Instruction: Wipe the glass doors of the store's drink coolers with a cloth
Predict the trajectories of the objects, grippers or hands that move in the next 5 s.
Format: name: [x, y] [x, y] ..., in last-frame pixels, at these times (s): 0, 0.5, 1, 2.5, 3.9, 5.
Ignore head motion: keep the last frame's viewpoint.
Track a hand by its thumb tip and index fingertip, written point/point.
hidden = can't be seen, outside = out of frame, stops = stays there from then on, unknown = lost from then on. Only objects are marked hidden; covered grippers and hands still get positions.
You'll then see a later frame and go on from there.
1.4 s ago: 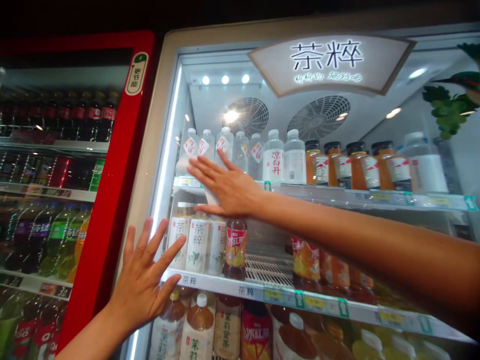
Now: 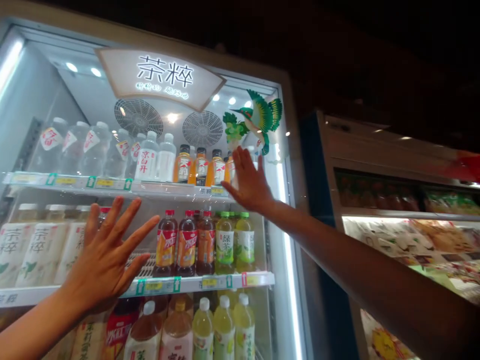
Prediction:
white wiping cloth: [244, 166] [259, 164] hidden [67, 102] [206, 258] [239, 324]
left hand: [152, 255]/[157, 220] [193, 228]/[204, 200] [162, 207]/[180, 185] outside [152, 338]/[156, 298] outside/[181, 335]
right hand: [222, 183]/[233, 147] [240, 184]/[244, 148] [226, 156]/[238, 126] [21, 118]/[45, 85] [179, 310]/[195, 259] outside/[229, 330]

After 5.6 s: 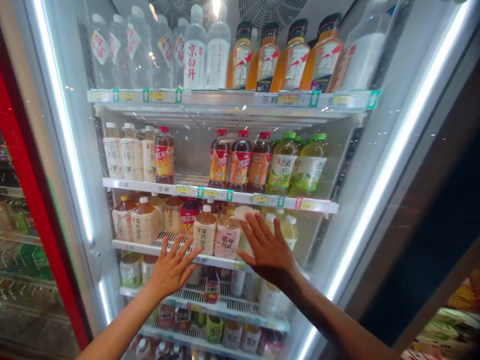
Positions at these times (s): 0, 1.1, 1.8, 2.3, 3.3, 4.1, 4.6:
white wiping cloth: [248, 222] [110, 217] [204, 206] [266, 236] hidden [263, 204] [215, 142]
left hand: [196, 262]/[202, 247] [98, 245]/[87, 229] [145, 238]/[135, 221] [216, 243]/[220, 220] [325, 243]/[345, 214] [232, 220]/[235, 192] unknown
right hand: [234, 260]/[234, 234] [110, 254]/[102, 227] [173, 241]/[183, 213] [240, 241]/[267, 216] [302, 240]/[345, 214] [248, 227]/[267, 195] [182, 189]/[193, 154]

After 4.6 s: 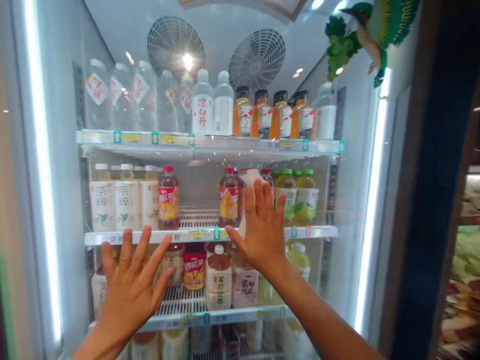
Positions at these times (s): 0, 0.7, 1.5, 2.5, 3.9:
white wiping cloth: [253, 190] [105, 174] [263, 277] [358, 292] hidden
right hand: [214, 243]/[233, 205] [85, 236]/[87, 189] [232, 296]/[257, 270] [328, 322]/[352, 299] [190, 359]/[186, 326]

